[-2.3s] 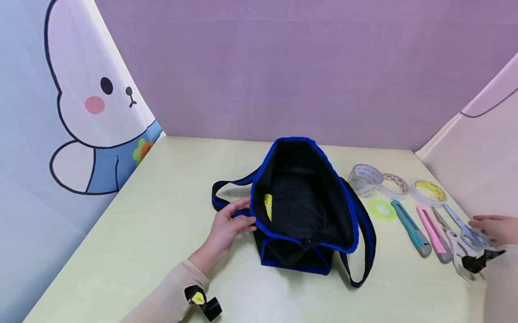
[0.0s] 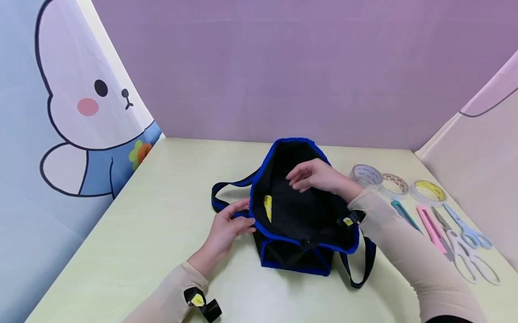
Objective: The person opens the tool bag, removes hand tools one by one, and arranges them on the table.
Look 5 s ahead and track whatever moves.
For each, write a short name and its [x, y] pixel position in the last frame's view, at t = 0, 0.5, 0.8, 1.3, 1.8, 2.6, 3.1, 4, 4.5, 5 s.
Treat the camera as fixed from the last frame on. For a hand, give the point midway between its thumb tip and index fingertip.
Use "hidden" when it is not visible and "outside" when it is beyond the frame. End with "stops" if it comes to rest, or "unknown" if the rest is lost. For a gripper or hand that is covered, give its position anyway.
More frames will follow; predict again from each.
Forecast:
yellow glue stick: [268, 207] [268, 207] [274, 205] [282, 211] [292, 217] [305, 173] [326, 163] [390, 179] [395, 199] [390, 211]

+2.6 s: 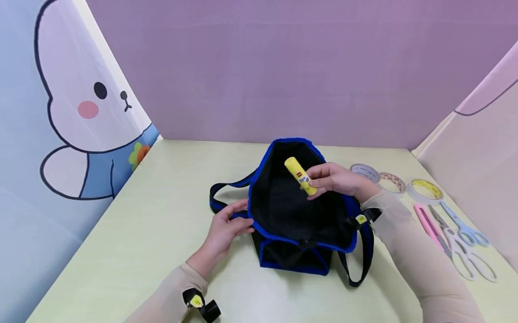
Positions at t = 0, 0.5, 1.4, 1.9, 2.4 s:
yellow glue stick: [300, 176] [321, 166] [387, 183] [392, 203] [388, 215]
right hand: [303, 185] [319, 175] [379, 195] [387, 214] [383, 225]

